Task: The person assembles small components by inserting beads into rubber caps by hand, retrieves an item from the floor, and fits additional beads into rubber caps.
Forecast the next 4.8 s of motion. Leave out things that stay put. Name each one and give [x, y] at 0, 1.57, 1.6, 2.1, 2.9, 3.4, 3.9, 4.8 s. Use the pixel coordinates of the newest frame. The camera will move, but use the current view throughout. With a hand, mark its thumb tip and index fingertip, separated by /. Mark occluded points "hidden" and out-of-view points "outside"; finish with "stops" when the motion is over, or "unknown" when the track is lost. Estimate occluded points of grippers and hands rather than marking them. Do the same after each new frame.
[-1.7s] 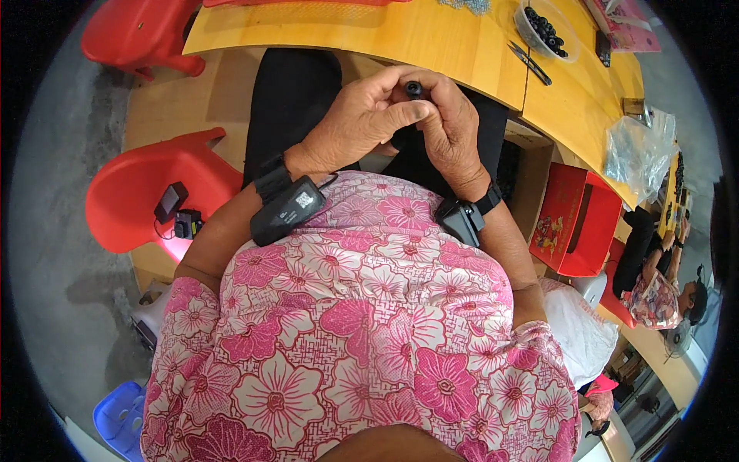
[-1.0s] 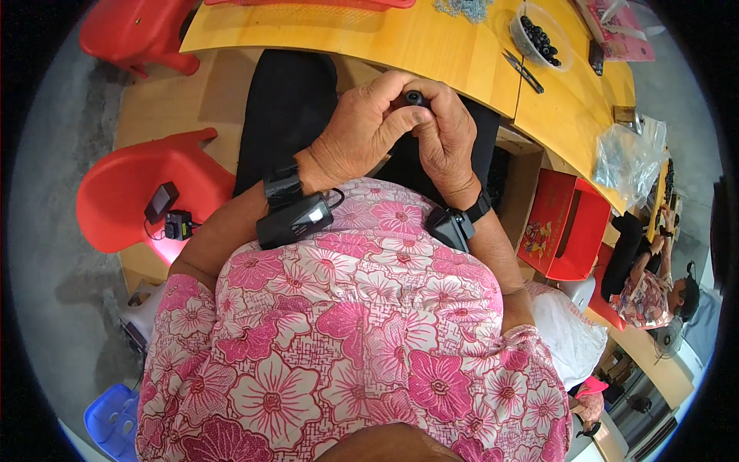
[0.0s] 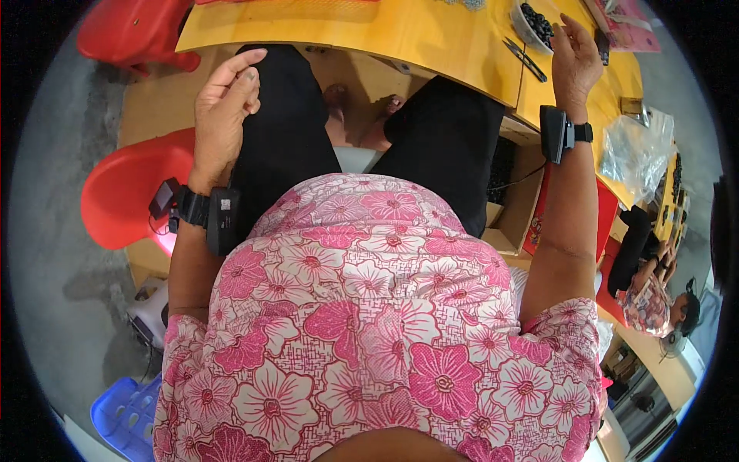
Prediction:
left hand: [254, 72]/[265, 54] [205, 68]/[212, 51] [206, 67]/[214, 49] [200, 72]/[211, 52] [212, 60]/[226, 41] [204, 66]/[219, 47] [204, 68]/[219, 48] [200, 72]/[215, 53]
right hand: [555, 29]/[560, 19] [481, 54]/[480, 51] [482, 54]/[482, 51] [482, 54]/[480, 51] [410, 59]/[408, 41] [427, 47]/[421, 35] stops

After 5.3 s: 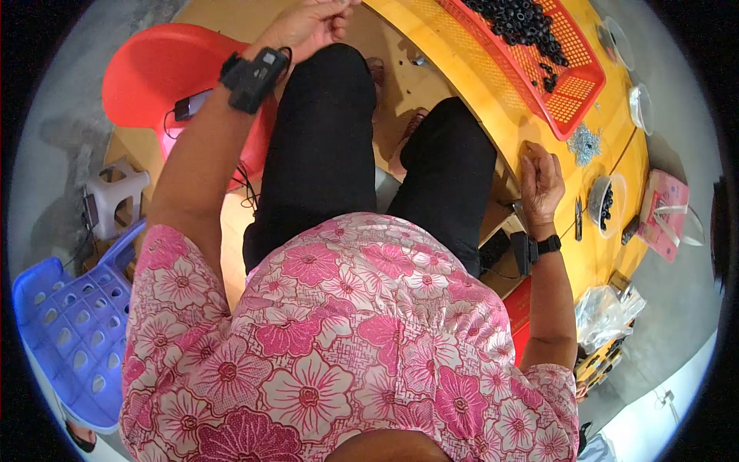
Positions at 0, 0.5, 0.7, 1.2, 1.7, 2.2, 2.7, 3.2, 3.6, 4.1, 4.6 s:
left hand: outside [361, 28]/[365, 29] [385, 45]/[389, 41] [398, 70]/[404, 64] [403, 78]/[405, 77] [403, 75]/[405, 75] [403, 78]/[404, 79] [401, 66]/[401, 67] [390, 70]/[389, 72] [364, 64]/[364, 62] [299, 26]/[297, 22]
right hand: [527, 160]/[531, 148] [535, 168]/[537, 156] [543, 179]/[545, 169] [550, 194]/[557, 178] [549, 197]/[560, 183] [552, 196]/[566, 185] [554, 196]/[563, 186] [556, 202]/[571, 193] [557, 199]/[570, 189] [561, 188]/[570, 181] [543, 173]/[546, 157]

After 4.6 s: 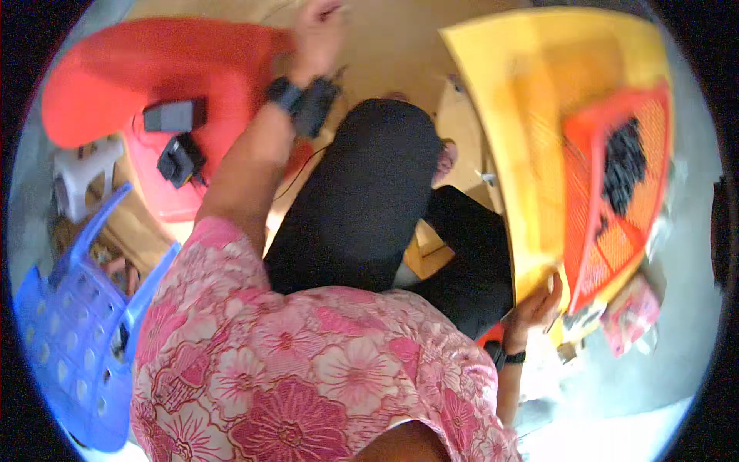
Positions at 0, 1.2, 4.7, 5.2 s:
right hand: [547, 287]/[557, 272] [547, 263]/[557, 249] [528, 236]/[537, 228] [482, 193]/[488, 181]

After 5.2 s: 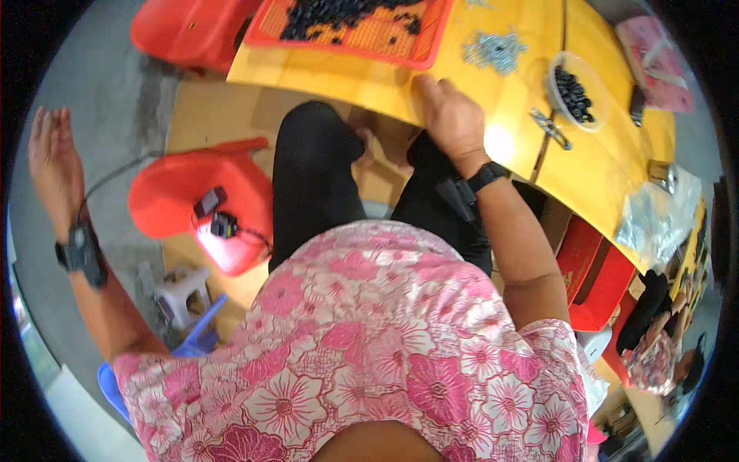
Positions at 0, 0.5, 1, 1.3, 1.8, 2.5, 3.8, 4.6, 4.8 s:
small black bead insert: hidden [327, 117] [365, 94] [371, 110] [347, 106] [287, 128] hidden hidden hidden
black rubber cap: [336, 42] [336, 42] [336, 42] [336, 42] [336, 42] [341, 31] [430, 137] [384, 136] [390, 134]
left hand: [45, 126]/[45, 110] [311, 118]/[323, 104] [354, 94]/[364, 79] [358, 98]/[373, 92] [338, 96]/[354, 90] [278, 132]/[284, 121] [419, 136]/[420, 145] [376, 129]/[388, 133] [385, 132]/[392, 128]
right hand: [431, 99]/[425, 87] [450, 97]/[444, 91] [467, 94]/[463, 88] [465, 98]/[461, 91] [459, 25]/[453, 16] [347, 34]/[331, 31] [430, 144]/[424, 137] [438, 58]/[438, 43] [437, 57]/[437, 51]

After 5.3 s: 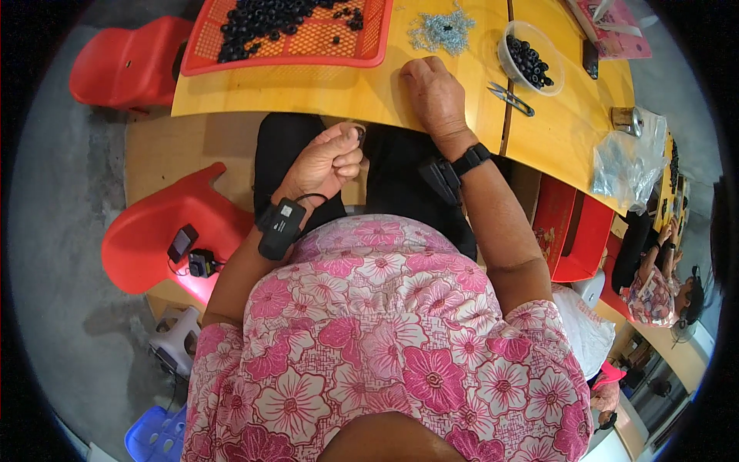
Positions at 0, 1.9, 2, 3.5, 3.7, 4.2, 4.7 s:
small black bead insert: hidden hidden hidden [375, 168] [379, 176] [377, 185] [383, 187]
black rubber cap: [359, 133] [331, 150] [330, 150] [357, 179] [366, 192] [365, 191] [365, 199]
left hand: [350, 129]/[355, 137] [319, 146]/[343, 147] [318, 146]/[343, 147] [340, 176]/[358, 175] [347, 190]/[366, 179] [352, 192]/[366, 181] [350, 199]/[365, 187]
right hand: [407, 78]/[409, 75] [361, 169]/[359, 161] [359, 169]/[356, 161] [378, 177]/[370, 162] [381, 186]/[376, 170] [386, 194]/[381, 181] [390, 194]/[380, 182]

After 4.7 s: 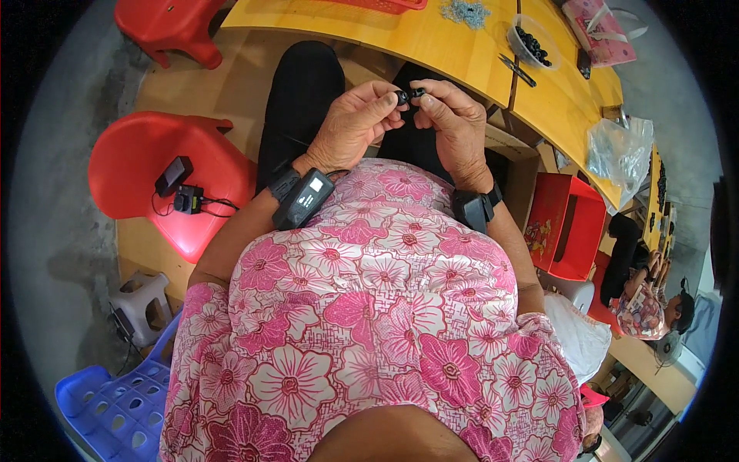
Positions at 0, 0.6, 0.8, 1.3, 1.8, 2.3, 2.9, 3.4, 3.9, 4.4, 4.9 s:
small black bead insert: [417, 92] [413, 94] [411, 95] [407, 99] [406, 100] [407, 100] [407, 103] [405, 103] [405, 105] [401, 106] [410, 113]
black rubber cap: [401, 97] [400, 97] [401, 97] [398, 102] [399, 105] [400, 103] [401, 103] [398, 105] [399, 106] [396, 107] [404, 114]
left hand: [385, 97]/[399, 94] [385, 99]/[398, 97] [385, 100]/[398, 98] [385, 100]/[395, 101] [388, 102]/[397, 104] [387, 101]/[398, 103] [389, 101]/[401, 103] [390, 104]/[398, 105] [389, 106]/[396, 109] [388, 105]/[397, 109] [392, 115]/[402, 113]
right hand: [422, 100]/[415, 88] [416, 102]/[409, 87] [415, 102]/[409, 88] [413, 106]/[406, 93] [411, 108]/[407, 92] [412, 108]/[409, 93] [411, 112]/[408, 96] [411, 108]/[405, 97] [409, 110]/[403, 100] [407, 109]/[403, 100] [420, 111]/[401, 101]

